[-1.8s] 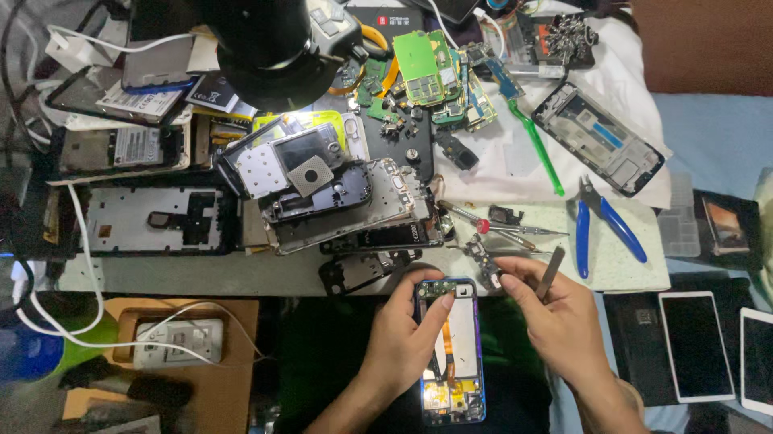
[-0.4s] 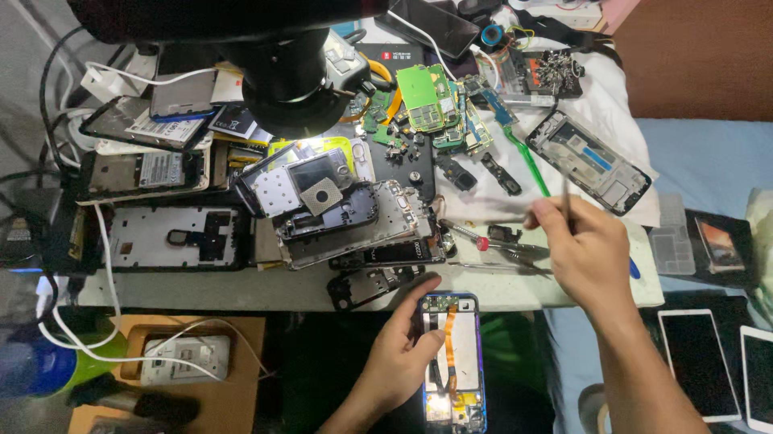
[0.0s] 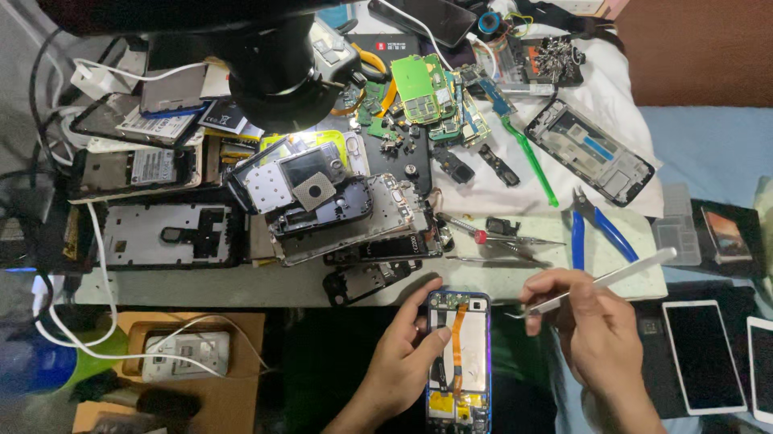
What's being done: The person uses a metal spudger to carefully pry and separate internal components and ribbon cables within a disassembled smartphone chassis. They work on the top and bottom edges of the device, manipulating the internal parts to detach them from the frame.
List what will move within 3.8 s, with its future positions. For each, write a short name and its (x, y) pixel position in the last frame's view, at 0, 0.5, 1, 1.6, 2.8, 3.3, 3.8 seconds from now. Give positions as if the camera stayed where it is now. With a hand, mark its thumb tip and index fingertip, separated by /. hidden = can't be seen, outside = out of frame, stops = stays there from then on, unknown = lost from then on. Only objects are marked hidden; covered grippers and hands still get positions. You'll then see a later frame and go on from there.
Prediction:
blue smartphone chassis: (459, 362) (462, 369) (463, 371) (463, 372) stops
metal tweezer-like spudger: (594, 283) (573, 329) (571, 327) (561, 331) (574, 335) (568, 327) (576, 329)
left hand: (445, 334)/(439, 285) (448, 338)/(449, 293) (448, 339)/(452, 297) (442, 329)/(455, 300) stops
right hand: (584, 281)/(536, 286) (525, 333)/(524, 313) (525, 329)/(522, 314) (519, 328)/(521, 315) (529, 329)/(526, 318) (520, 324)/(516, 309) (528, 324)/(524, 316)

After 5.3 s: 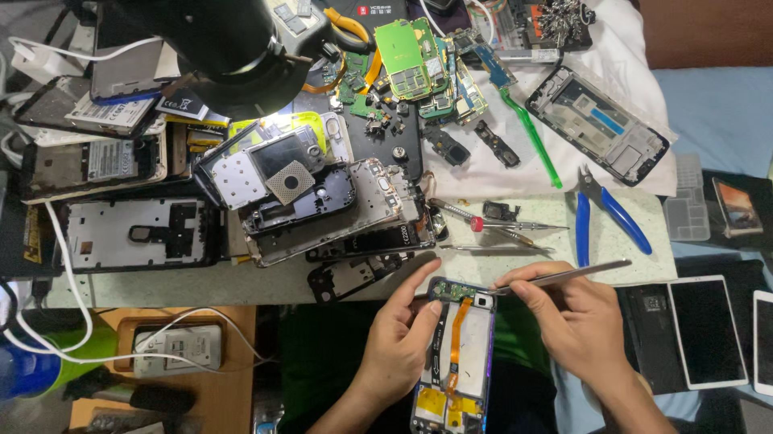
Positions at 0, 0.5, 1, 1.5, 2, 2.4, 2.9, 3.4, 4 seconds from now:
blue smartphone chassis: (455, 354) (454, 354) (454, 355) (453, 355) (454, 355) (453, 356) (455, 368) (466, 225) (471, 226)
metal tweezer-like spudger: (559, 277) (548, 300) (538, 296) (535, 287) (519, 259) (525, 355) (542, 345) (546, 272) (554, 268)
left hand: (439, 305)/(442, 266) (439, 305)/(445, 273) (437, 306)/(446, 276) (438, 306)/(446, 275) (438, 308)/(446, 277) (438, 306)/(446, 274) (448, 307)/(468, 283) (439, 291)/(464, 294) (443, 290)/(467, 290)
right hand: (517, 285)/(512, 279) (499, 303)/(500, 289) (496, 303)/(495, 290) (491, 299)/(492, 289) (484, 279)/(487, 275) (484, 324)/(492, 318) (508, 338)/(502, 303) (503, 276)/(497, 297) (513, 272)/(495, 285)

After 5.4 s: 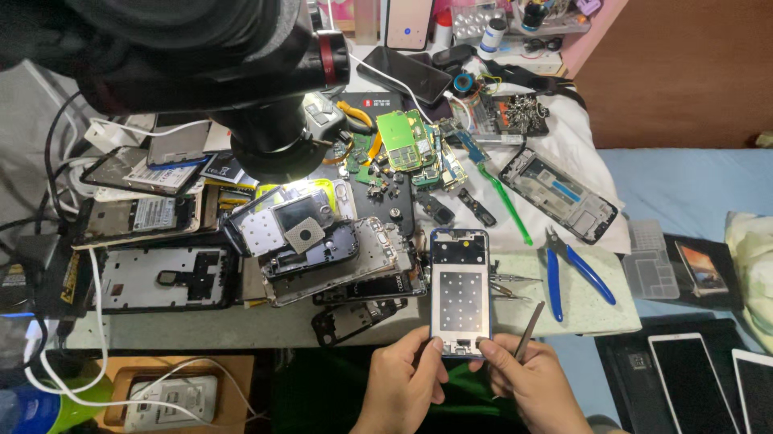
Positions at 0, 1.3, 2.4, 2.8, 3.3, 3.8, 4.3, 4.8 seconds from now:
blue smartphone chassis: (460, 293) (472, 292) (472, 252) (473, 252) (474, 256) stops
metal tweezer-like spudger: (527, 336) (505, 406) (570, 326) (560, 330) (554, 344) (536, 299) (540, 315) (537, 345)
left hand: (440, 342)/(451, 335) (470, 354)/(466, 307) (443, 290)/(464, 278) (448, 294)/(466, 278) (452, 296)/(469, 275) (454, 299)/(462, 287) (451, 296)/(455, 291) (451, 299)/(454, 289)
right hand: (488, 343)/(477, 362) (482, 371)/(492, 342) (520, 325)/(518, 310) (510, 326)/(505, 306) (500, 325)/(497, 312) (493, 305)/(487, 298) (492, 310)/(487, 299) (493, 324)/(491, 310)

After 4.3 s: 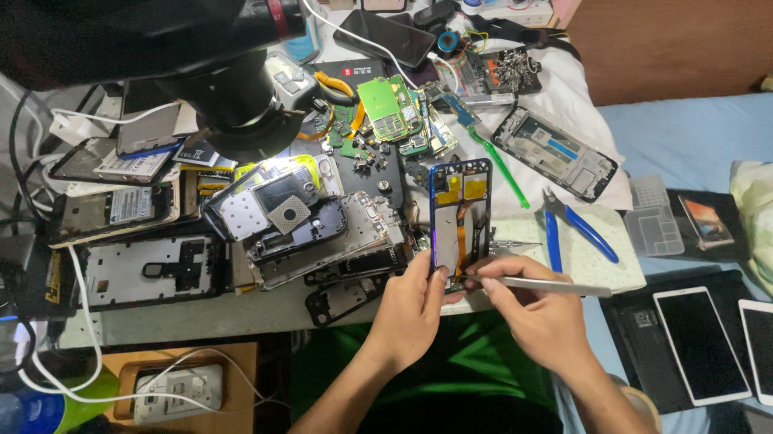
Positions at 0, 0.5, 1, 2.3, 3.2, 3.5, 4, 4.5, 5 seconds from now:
metal tweezer-like spudger: (539, 285) (537, 316) (543, 275) (506, 246) (569, 295) (566, 297) (576, 301) (583, 294) (536, 325)
right hand: (489, 283)/(484, 272) (491, 297)/(488, 283) (492, 278)/(484, 272) (474, 268)/(468, 264) (518, 292)/(516, 290) (514, 293)/(512, 290) (520, 289)/(521, 289) (528, 282)/(527, 281) (498, 301)/(510, 285)

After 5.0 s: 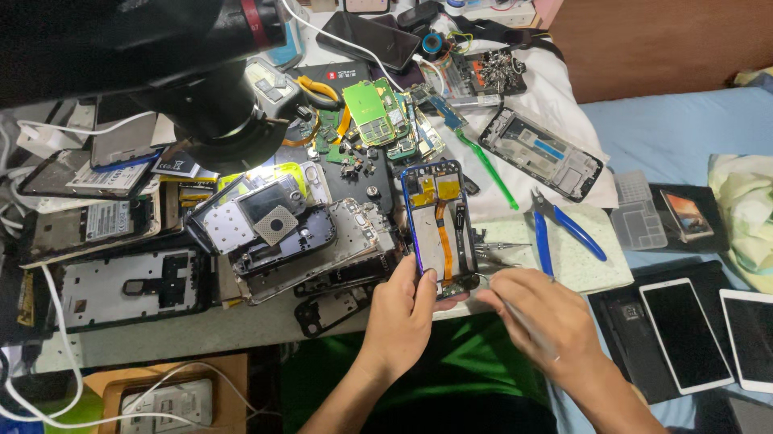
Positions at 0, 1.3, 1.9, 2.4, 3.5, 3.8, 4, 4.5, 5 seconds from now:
metal tweezer-like spudger: (524, 322) (566, 306) (567, 295) (562, 302) (529, 318) (543, 319) (556, 321) (543, 345) (568, 305)
right hand: (486, 299)/(496, 282) (511, 293)/(512, 284) (519, 289)/(514, 283) (506, 302)/(501, 293) (489, 301)/(499, 292) (499, 303)/(501, 291) (504, 303)/(502, 293) (499, 315)/(503, 302) (516, 295)/(511, 290)

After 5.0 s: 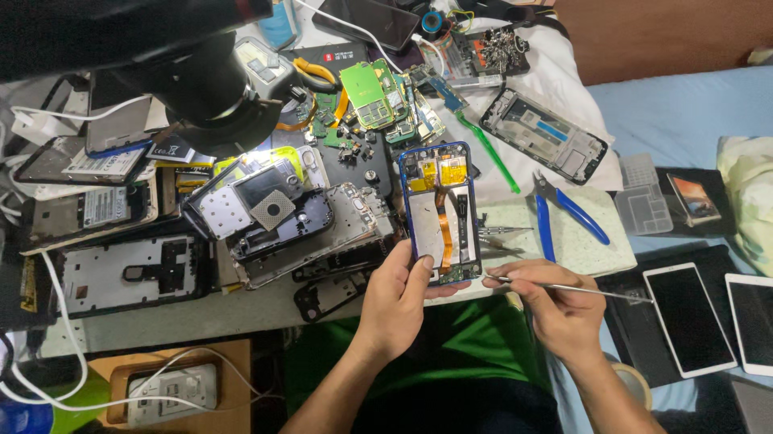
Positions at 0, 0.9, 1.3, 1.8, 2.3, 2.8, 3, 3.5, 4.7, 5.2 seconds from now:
blue smartphone chassis: (440, 213) (436, 215) (445, 214) (443, 212) (440, 213) (418, 213) (423, 213) (432, 217) (450, 231) (451, 229)
metal tweezer-like spudger: (569, 288) (503, 250) (505, 239) (521, 224) (568, 202) (522, 208) (523, 228) (572, 262) (489, 265) (493, 263)
black ribbon cable: (463, 225) (462, 225) (466, 226) (468, 222) (497, 205) (489, 207) stops
left hand: (429, 257)/(446, 244) (433, 263)/(436, 252) (437, 267)/(436, 258) (435, 262)/(436, 252) (436, 257)/(447, 247) (420, 256)/(430, 246) (424, 258)/(433, 247) (428, 261)/(435, 254) (442, 278)/(436, 259) (442, 277)/(438, 260)
right hand: (517, 279)/(511, 274) (471, 265)/(476, 261) (470, 261)/(474, 260) (484, 251)/(484, 240) (519, 231)/(518, 218) (512, 217)/(518, 207) (548, 217)/(530, 226) (521, 260)/(510, 249) (465, 273)/(473, 269) (471, 270)/(474, 267)

